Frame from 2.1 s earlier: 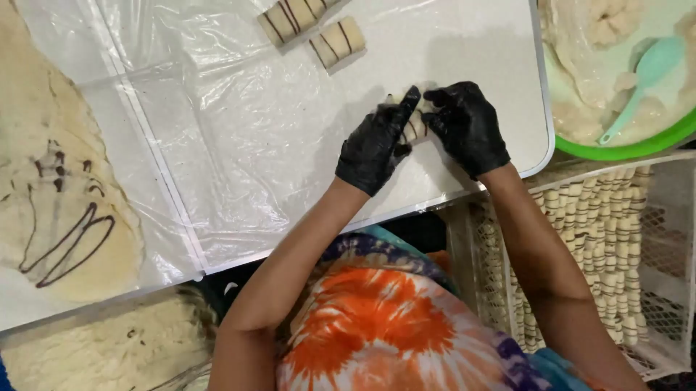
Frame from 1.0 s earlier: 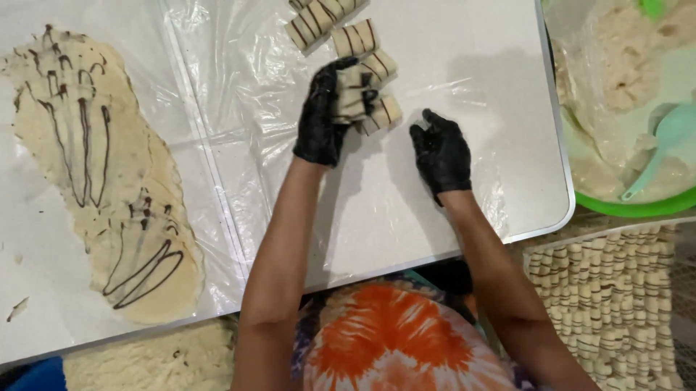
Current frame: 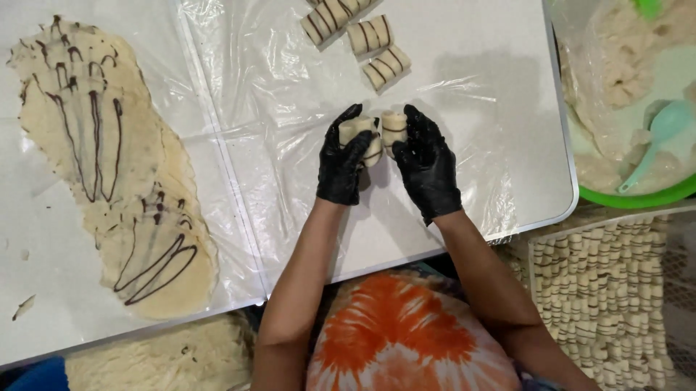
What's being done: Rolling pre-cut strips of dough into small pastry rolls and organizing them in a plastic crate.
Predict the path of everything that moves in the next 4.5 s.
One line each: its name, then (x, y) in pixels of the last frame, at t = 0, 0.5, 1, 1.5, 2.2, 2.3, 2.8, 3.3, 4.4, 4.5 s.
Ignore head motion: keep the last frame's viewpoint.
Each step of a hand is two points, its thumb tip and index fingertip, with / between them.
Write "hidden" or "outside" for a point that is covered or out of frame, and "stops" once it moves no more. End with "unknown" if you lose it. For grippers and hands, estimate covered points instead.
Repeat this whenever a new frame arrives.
bunch of striped pastry rolls: (370, 136) (392, 157) (466, 164) (455, 188) (454, 213) (467, 222) (598, 241) (615, 227) hidden hidden
bunch of striped pastry rolls: (324, 20) (324, 20) (324, 20) (324, 20) (324, 20) (324, 20) (324, 20) (324, 20) outside outside
left hand: (372, 129)/(358, 106) (377, 153)/(364, 128) (496, 174)/(478, 124) (460, 168)/(458, 151) (464, 196)/(461, 188) (463, 199)/(473, 182) (493, 231)/(486, 192) (436, 247)/(456, 236) (342, 40)/outside (340, 35)/outside
right hand: (393, 141)/(409, 107) (377, 185)/(410, 133) (454, 188)/(505, 137) (433, 191)/(472, 156) (477, 218)/(498, 200) (501, 216)/(509, 210) (578, 245)/(569, 229) (595, 226)/(640, 215) (398, 59)/(412, 57) (379, 69)/(401, 59)

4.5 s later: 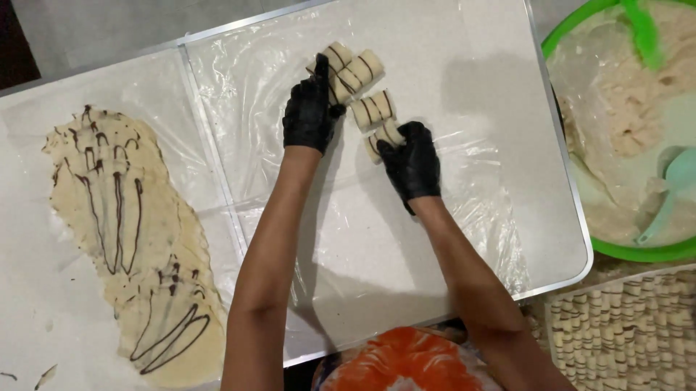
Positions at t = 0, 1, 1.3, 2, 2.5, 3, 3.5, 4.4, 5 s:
bunch of striped pastry rolls: (333, 67) (345, 60) (335, 56) (477, 268) (506, 284) outside (667, 271) hidden hidden
striped pastry roll: (384, 140) (442, 205) (460, 231) (511, 272) hidden hidden hidden hidden hidden
striped pastry roll: (373, 109) (373, 109) (373, 109) (373, 109) (373, 109) (373, 109) (373, 109) (449, 175) outside
left hand: (341, 106)/(321, 55) (344, 79)/(350, 28) (336, 74)/(338, 50) (485, 258)/(470, 226) (512, 304)/(506, 263) (463, 309)/(459, 269) (440, 296)/(438, 269) (430, 145)/(447, 132) (494, 275)/(505, 248)
right hand: (378, 142)/(399, 131) (445, 193)/(434, 177) (450, 228)/(471, 231) (493, 269)/(522, 247) (465, 285)/(468, 254) outside (646, 273)/(690, 256) (499, 244)/(515, 210) outside

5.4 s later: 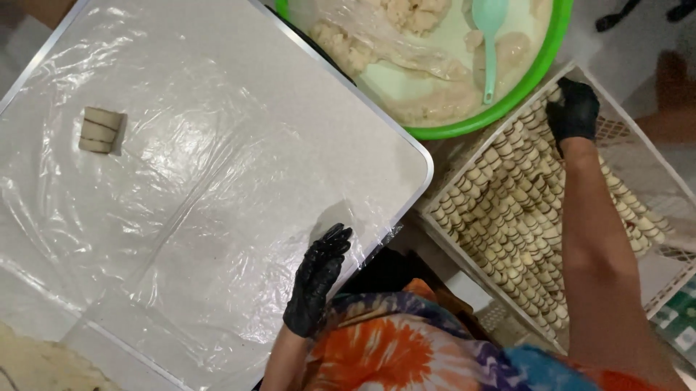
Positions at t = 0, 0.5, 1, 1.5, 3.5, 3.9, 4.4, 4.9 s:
striped pastry roll: (101, 130) (101, 130) (182, 158) (462, 219) hidden hidden hidden hidden
white folding table: (98, 304) (98, 304) (98, 304) (98, 304) (120, 299) (133, 281) (115, 288) (62, 338)
left hand: (337, 258)/(339, 229) (226, 159)/(190, 128) (169, 153)/(163, 131) (278, 305)/(253, 284) outside outside outside outside

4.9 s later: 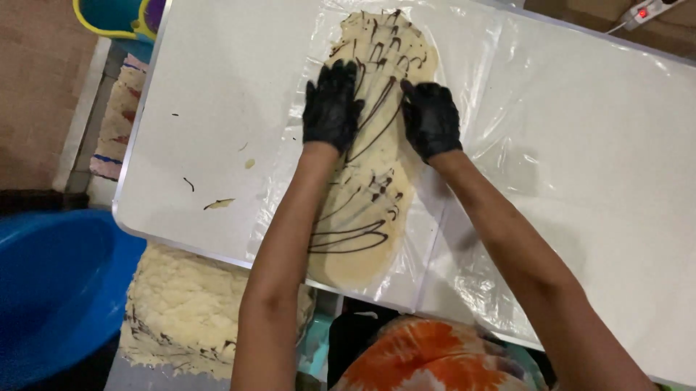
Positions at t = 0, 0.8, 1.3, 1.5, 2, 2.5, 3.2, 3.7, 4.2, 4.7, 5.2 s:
chocolate-striped dough sheet: (372, 114) (372, 114) (365, 116) (377, 114) (381, 185) (574, 308) (608, 309) (600, 305) (628, 300) stops
left hand: (357, 103)/(348, 64) (378, 92)/(373, 70) (378, 86)/(378, 50) (361, 92)/(372, 73) (361, 181)/(370, 165) (543, 272)/(554, 263) (546, 355)/(568, 334) (569, 299)/(575, 263) (366, 106)/(358, 65) (379, 83)/(379, 63) (367, 58)/(368, 53)
right hand: (408, 105)/(406, 83) (392, 81)/(391, 74) (382, 94)/(384, 92) (402, 101)/(395, 79) (409, 188)/(409, 178) (639, 325)/(634, 316) (611, 381)/(627, 356) (616, 324)/(628, 303) (460, 151)/(463, 130) (389, 72)/(396, 52) (385, 60)/(382, 39)

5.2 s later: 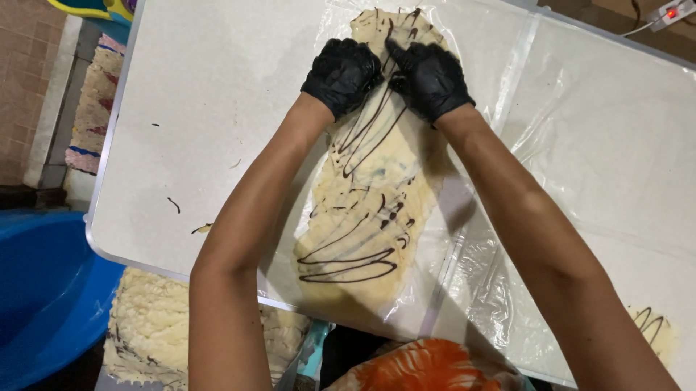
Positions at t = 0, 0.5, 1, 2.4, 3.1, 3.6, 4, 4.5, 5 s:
chocolate-striped dough sheet: (375, 122) (381, 125) (408, 240) (643, 328) stops
left hand: (372, 69)/(373, 63) (364, 105)/(369, 103) (374, 230)/(375, 217) (524, 326)/(536, 298) (208, 202)/(198, 185) (308, 131)/(301, 114) (395, 74)/(398, 36) (388, 78)/(397, 46) (391, 61)/(381, 51)
right hand: (392, 73)/(390, 49) (406, 103)/(404, 91) (430, 235)/(427, 222) (546, 341)/(561, 324) (435, 217)/(432, 210) (437, 76)/(431, 54) (416, 73)/(422, 53) (423, 79)/(432, 70) (404, 77)/(412, 64)

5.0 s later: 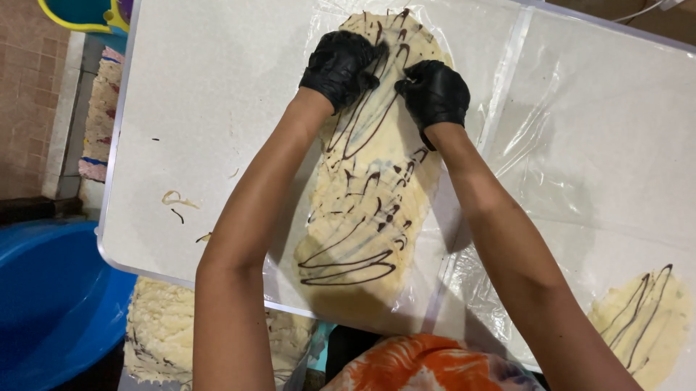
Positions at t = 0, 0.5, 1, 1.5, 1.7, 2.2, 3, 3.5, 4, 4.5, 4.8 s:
chocolate-striped dough sheet: (378, 106) (380, 115) (368, 222) (561, 347) (625, 360) (653, 341) (654, 304) stops
chocolate-striped dough sheet: hidden hidden (385, 96) (385, 96) (385, 96) (385, 96) (385, 96) (385, 96) (380, 92) (371, 99) (385, 98)
left hand: (383, 65)/(373, 56) (339, 101)/(356, 101) (340, 209)/(341, 199) (534, 318)/(539, 304) (597, 316)/(608, 306) (665, 321)/(637, 317) (369, 71)/(370, 26) (382, 59)/(387, 30) (368, 52)/(375, 48) (372, 65)/(396, 30) (369, 77)/(375, 74)
right hand: (396, 81)/(403, 68) (408, 115)/(404, 102) (398, 223)/(393, 209) (592, 352)/(606, 333) (682, 363)/(685, 350) (695, 335)/outside (427, 97)/(431, 69) (405, 55)/(418, 32) (411, 56)/(421, 54) (391, 75)/(386, 78) (405, 89)/(408, 74)

